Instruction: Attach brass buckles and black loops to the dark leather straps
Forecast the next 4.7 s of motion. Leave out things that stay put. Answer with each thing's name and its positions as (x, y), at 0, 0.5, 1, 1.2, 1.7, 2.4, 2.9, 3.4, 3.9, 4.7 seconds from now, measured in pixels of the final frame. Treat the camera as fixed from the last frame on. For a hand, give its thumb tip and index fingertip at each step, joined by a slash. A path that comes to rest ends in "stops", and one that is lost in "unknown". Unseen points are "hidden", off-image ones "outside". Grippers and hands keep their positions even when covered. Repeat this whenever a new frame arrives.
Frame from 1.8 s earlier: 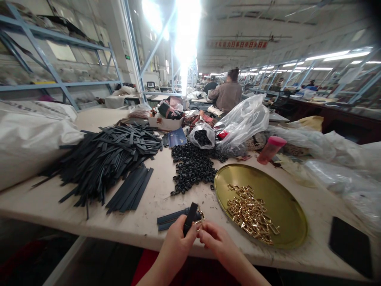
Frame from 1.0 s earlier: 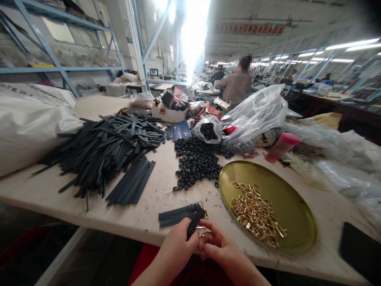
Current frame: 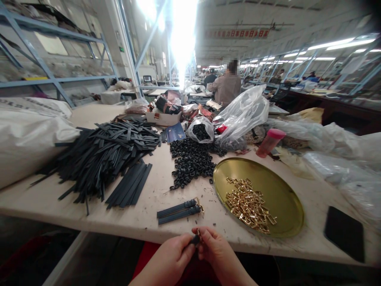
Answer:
dark leather strap: (194, 241) (195, 231) (196, 233) (196, 236) (192, 241) (189, 207) (186, 206) (190, 227) stops
brass buckle: (198, 234) (192, 233) (192, 236) (192, 236) (196, 237) (198, 203) (195, 209) (192, 217) (188, 226) (204, 220)
black loop: hidden hidden hidden hidden (209, 181) (202, 191) (194, 200) (194, 221) (192, 229) (192, 225)
left hand: (197, 245)/(199, 257) (196, 235)/(194, 245) (198, 236)/(195, 244) (197, 237)/(193, 246) (199, 245)/(194, 251) (193, 208)/(193, 213) (190, 206)/(191, 215) (192, 229)/(194, 226) (189, 227)/(186, 224) (195, 230)/(193, 228)
right hand: (199, 229)/(193, 234) (196, 230)/(195, 234) (199, 226)/(198, 235) (199, 235)/(197, 240) (197, 233)/(201, 237) (209, 178)/(208, 181) (197, 199)/(198, 202) (196, 220)/(194, 217) (194, 221)/(191, 224) (196, 222)/(197, 219)

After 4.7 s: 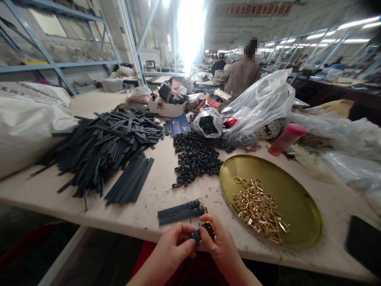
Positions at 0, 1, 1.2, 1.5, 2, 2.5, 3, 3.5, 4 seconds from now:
dark leather strap: (193, 238) (197, 257) (199, 265) (199, 267) (197, 262) (197, 253) (187, 208) (175, 219) (163, 224)
brass buckle: (210, 228) (219, 254) (220, 265) (216, 263) (213, 266) hidden hidden hidden hidden
black loop: (197, 236) (203, 268) (203, 273) (202, 275) hidden hidden hidden hidden hidden
dark leather strap: hidden hidden hidden hidden hidden hidden hidden (137, 172) (167, 200)
left hand: (200, 241)/(197, 236) (206, 263)/(202, 255) (207, 266)/(202, 278) (202, 277)/outside (203, 275)/(207, 284) (203, 258)/(207, 275) (187, 209)/(185, 214) (147, 175)/(145, 176) (163, 201)/(162, 201)
right hand: (200, 229)/(201, 224) (204, 252)/(206, 255) (204, 261)/(205, 266) (203, 265)/(202, 271) (204, 263)/(197, 260) (201, 255)/(192, 248) (191, 204)/(188, 203) (189, 201)/(188, 200) (198, 210)/(191, 213)

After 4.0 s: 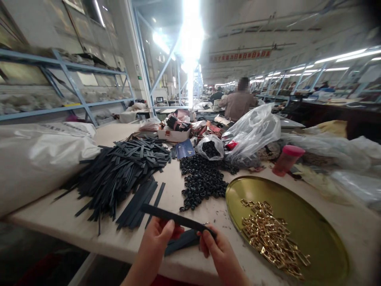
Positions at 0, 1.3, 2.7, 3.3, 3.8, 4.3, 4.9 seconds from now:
dark leather strap: (178, 219) (197, 229) (203, 228) (198, 242) (198, 249) (202, 261) (209, 264)
brass buckle: hidden hidden (234, 203) (211, 252) (212, 243) (211, 250) (205, 269)
left hand: (175, 219)/(174, 220) (200, 232)/(203, 245) (207, 228)/(208, 236) (206, 246)/(205, 251) (203, 254)/(205, 263) (207, 264)/(211, 272) (210, 270)/(208, 284)
right hand: (206, 230)/(200, 234) (210, 224)/(206, 222) (235, 204)/(235, 207) (214, 269)/(205, 244) (216, 244)/(213, 240) (212, 248)/(211, 250) (210, 256)/(208, 268)

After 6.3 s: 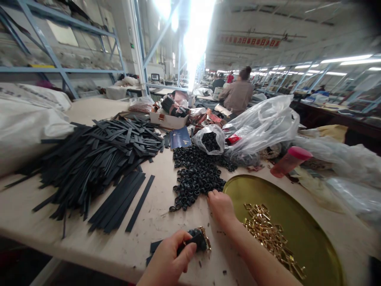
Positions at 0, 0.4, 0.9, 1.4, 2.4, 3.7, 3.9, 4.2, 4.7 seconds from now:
dark leather strap: (189, 242) (189, 241) (190, 270) (193, 285) (192, 283) (183, 281) outside outside outside
brass buckle: (205, 239) (206, 243) hidden hidden hidden (188, 271) (198, 281) (214, 274) outside
black loop: (208, 195) (207, 223) (203, 262) (202, 280) (199, 278) (196, 283) outside outside outside
left hand: (193, 243)/(192, 249) (194, 241)/(193, 250) (195, 273)/(197, 281) (195, 285)/outside outside (193, 279)/(188, 266) outside/(189, 284) outside outside
right hand: (212, 198)/(209, 200) (207, 225)/(206, 222) (205, 268)/(211, 269) (210, 278)/(207, 279) (203, 272)/(199, 268) (194, 271)/(189, 274) (199, 285)/outside (205, 279)/outside outside

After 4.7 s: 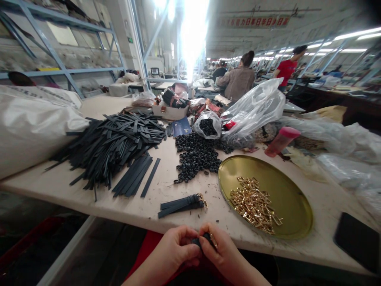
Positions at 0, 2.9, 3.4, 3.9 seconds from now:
dark leather strap: (151, 178) (156, 168) (174, 185) (196, 202)
black loop: hidden hidden (188, 177) (210, 188)
left hand: (202, 251)/(201, 241) (156, 167)/(156, 168) (179, 177)/(176, 178) (206, 190)/(205, 197)

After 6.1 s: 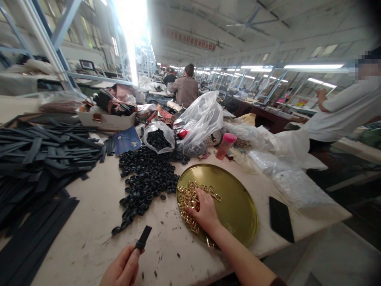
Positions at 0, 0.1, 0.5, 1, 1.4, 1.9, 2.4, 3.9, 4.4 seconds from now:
dark leather strap: hidden (137, 249) (143, 263) outside outside outside outside outside (141, 269)
black loop: hidden (139, 247) (146, 258) hidden hidden hidden hidden hidden hidden
brass buckle: hidden hidden (205, 235) (198, 236) (167, 267) (158, 282) outside outside hidden
right hand: (189, 206)/(197, 189) (196, 201)/(201, 188) (209, 239)/(206, 236) (203, 238)/(202, 241) (167, 267)/(169, 262) (158, 285)/(160, 275) (160, 277)/(163, 277) outside (148, 251)/(149, 262)

